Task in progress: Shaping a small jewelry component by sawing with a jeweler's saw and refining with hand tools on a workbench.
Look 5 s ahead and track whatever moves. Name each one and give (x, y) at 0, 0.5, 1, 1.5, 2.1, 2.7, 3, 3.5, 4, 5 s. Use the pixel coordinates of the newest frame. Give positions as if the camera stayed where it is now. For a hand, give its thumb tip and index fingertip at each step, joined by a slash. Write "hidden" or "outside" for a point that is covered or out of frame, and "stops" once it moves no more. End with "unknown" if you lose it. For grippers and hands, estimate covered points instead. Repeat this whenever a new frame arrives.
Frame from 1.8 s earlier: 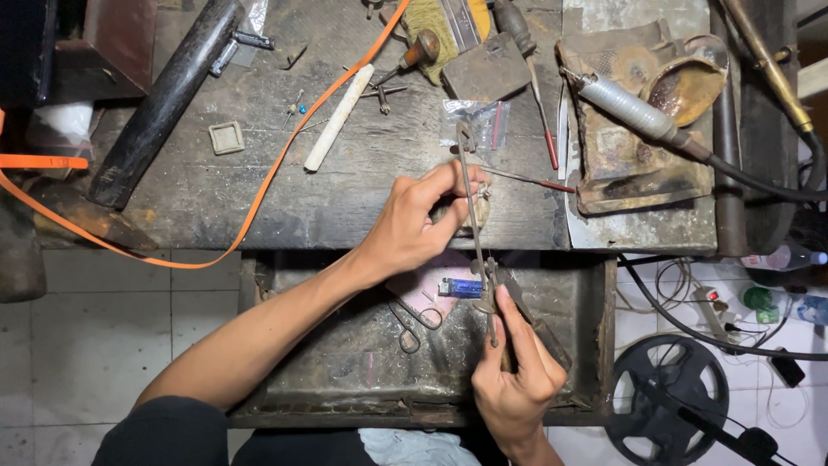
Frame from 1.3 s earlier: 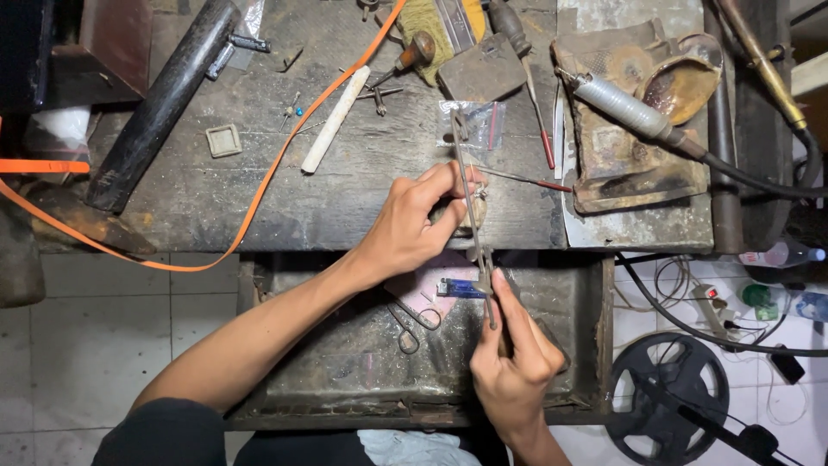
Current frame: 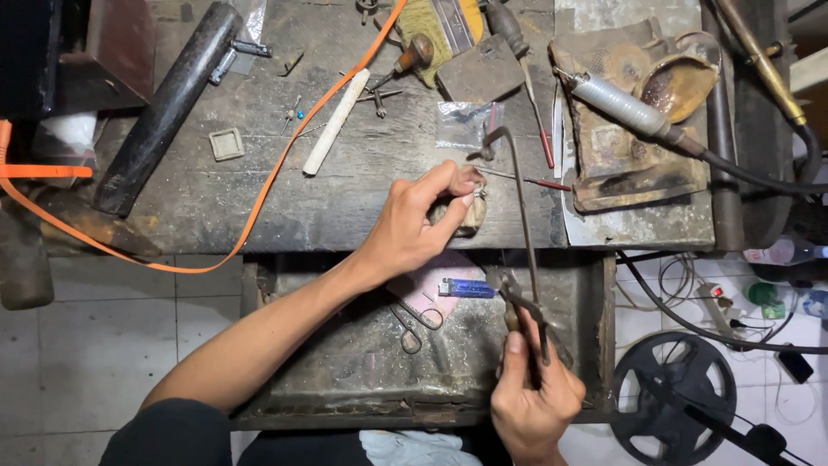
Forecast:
jeweler's saw: (525, 246) (491, 244) (480, 242) (476, 243) (495, 243) (489, 232) (493, 238) (477, 238) (473, 239) (478, 234)
right hand: (516, 337)/(527, 313) (498, 324)/(509, 299) (496, 322)/(505, 297) (495, 323)/(502, 294) (498, 322)/(498, 306) (496, 316)/(503, 291) (503, 324)/(514, 301) (498, 319)/(503, 293) (494, 316)/(500, 291) (490, 317)/(501, 289)

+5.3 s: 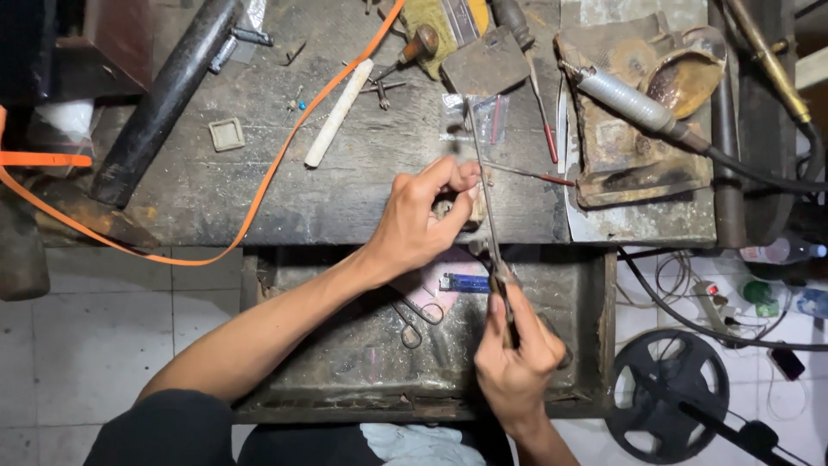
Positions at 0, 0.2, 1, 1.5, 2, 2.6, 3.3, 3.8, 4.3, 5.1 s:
jeweler's saw: (489, 214) (495, 243) (491, 213) (502, 241) (494, 224) (495, 221) (496, 225) (478, 223) (472, 225) (469, 223)
left hand: (472, 194)/(461, 198) (469, 193)/(465, 196) (470, 192)/(459, 197) (470, 194)/(467, 195) (472, 191)/(468, 188) (463, 191)/(462, 190) (470, 190)/(460, 191) (462, 192)/(461, 191) (465, 191)/(464, 190) (462, 192)/(485, 168)
right hand: (493, 301)/(503, 276) (502, 328)/(513, 306) (500, 293)/(490, 288) (506, 327)/(508, 316) (501, 307)/(511, 284) (502, 303)/(510, 281) (500, 303)/(512, 281) (488, 305)/(500, 281) (484, 304)/(496, 278) (480, 305)/(493, 281)

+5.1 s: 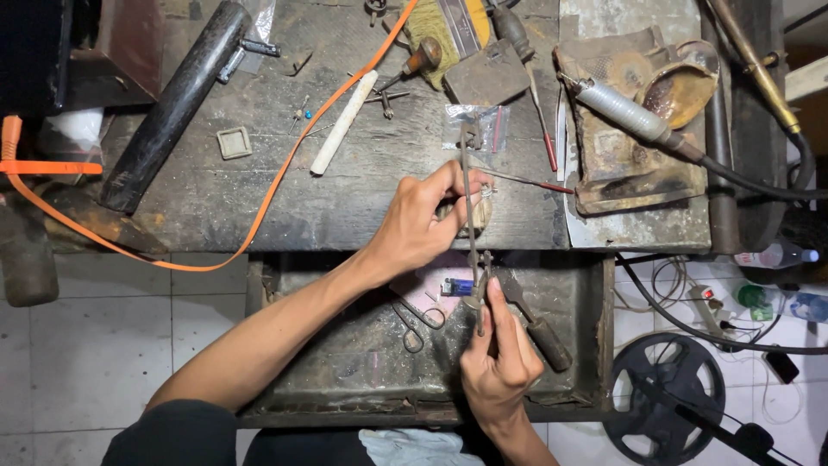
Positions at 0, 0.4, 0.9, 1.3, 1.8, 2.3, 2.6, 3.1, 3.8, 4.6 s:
jeweler's saw: (471, 230) (482, 254) (468, 232) (477, 256) (488, 236) (493, 262) (541, 253) (592, 255) (494, 254) (480, 247)
left hand: (464, 200)/(486, 177) (463, 202)/(461, 203) (471, 204)/(488, 176) (462, 203)/(458, 207) (472, 199)/(466, 201) (473, 199)/(465, 204) (467, 199)/(468, 197) (473, 195)/(468, 196) (472, 198)/(465, 200) (462, 202)/(458, 200)
right hand: (482, 311)/(495, 287) (489, 328)/(500, 302) (486, 308)/(497, 285) (486, 335)/(500, 310) (489, 314)/(503, 288) (485, 333)/(492, 325) (509, 340)/(503, 339) (535, 334)/(552, 316) (502, 323)/(515, 298) (496, 326)/(506, 301)

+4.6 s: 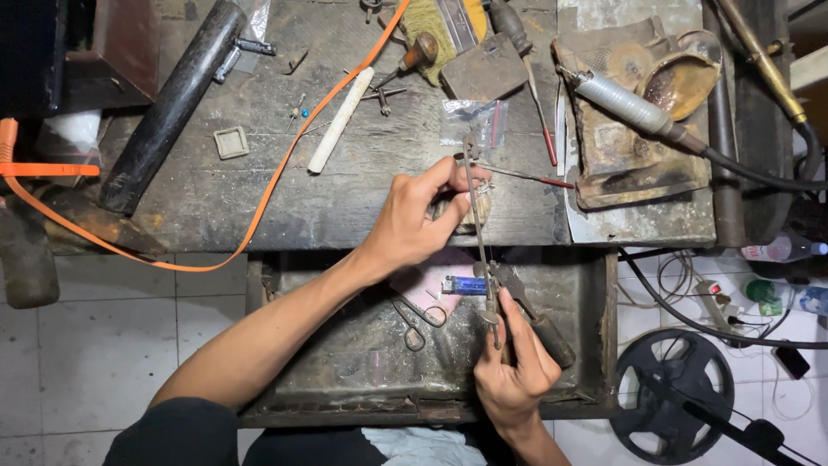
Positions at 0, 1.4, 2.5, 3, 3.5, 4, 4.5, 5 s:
jeweler's saw: (480, 243) (479, 241) (487, 222) (503, 232) (514, 214) (508, 210) (559, 258) (563, 159)
left hand: (461, 198)/(457, 196) (459, 198)/(473, 190) (462, 198)/(475, 191) (465, 198)/(461, 200) (463, 198)/(463, 199) (464, 197)/(465, 197) (466, 197)/(464, 198) (476, 196)/(467, 184)
right hand: (496, 323)/(506, 297) (501, 318)/(505, 293) (501, 299)/(510, 272) (496, 308)/(509, 285) (505, 294)/(514, 266) (502, 288)/(510, 263) (525, 330)/(527, 322) (607, 223)/(623, 204)

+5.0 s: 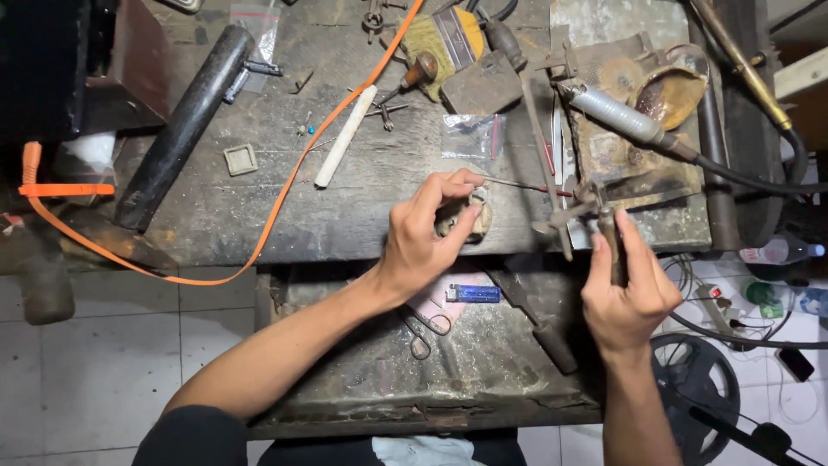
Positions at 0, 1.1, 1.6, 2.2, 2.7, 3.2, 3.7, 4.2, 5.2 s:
jeweler's saw: (559, 168) (559, 113) (557, 126) stops
small silver ring: (475, 198) (470, 193) (463, 239) (431, 278) (430, 250) (434, 257) hidden hidden hidden
yellow-handled paintbrush: (444, 41) (444, 41) (444, 41) (444, 41) (434, 39) (573, 127) (462, 303) (464, 332) (501, 309)
left hand: (477, 205)/(467, 194) (474, 207)/(443, 189) (453, 240)/(428, 218) (424, 282)/(409, 260) (419, 255)/(403, 230) (438, 273)/(414, 234) (432, 286)/(440, 266) (414, 300)/(420, 289) (407, 298)/(422, 312)
right hand: (603, 229)/(618, 209) (601, 166)/(636, 131) (481, 338)/(477, 309) (535, 252)/(529, 238) (461, 66)/outside (594, 144)/(611, 109) (483, 314)/(493, 291) (471, 340)/(487, 306) (497, 306)/(516, 280)

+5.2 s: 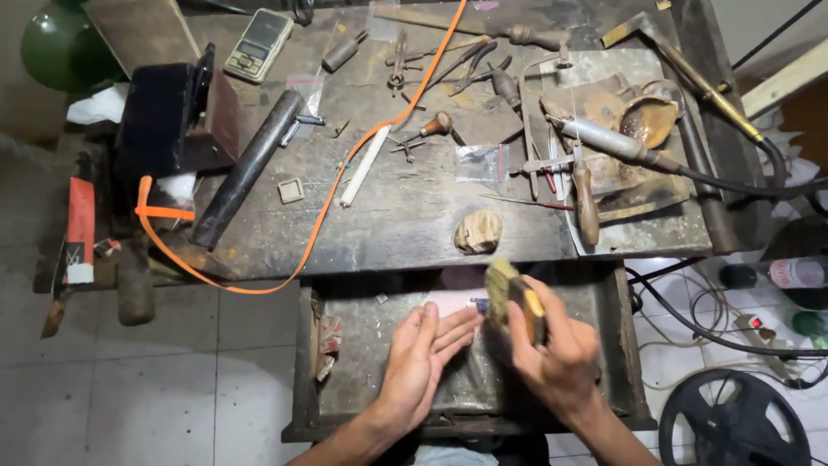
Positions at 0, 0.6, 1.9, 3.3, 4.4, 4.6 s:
small silver ring: hidden (447, 321) (464, 347) (452, 339) (445, 342) (447, 344)
yellow-handled paintbrush: (515, 304) (575, 242) (548, 169) hidden (422, 261) (387, 182)
left hand: (432, 305)/(446, 319) (448, 325)/(455, 322) (467, 356)/(464, 355) (455, 348)/(458, 324) (451, 350)/(453, 330) (451, 351)/(458, 335)
right hand: (512, 306)/(527, 280) (587, 249)/(601, 236) (568, 161)/(566, 169) (513, 191)/(509, 169) (452, 270)/(446, 273) (449, 208)/(399, 191)

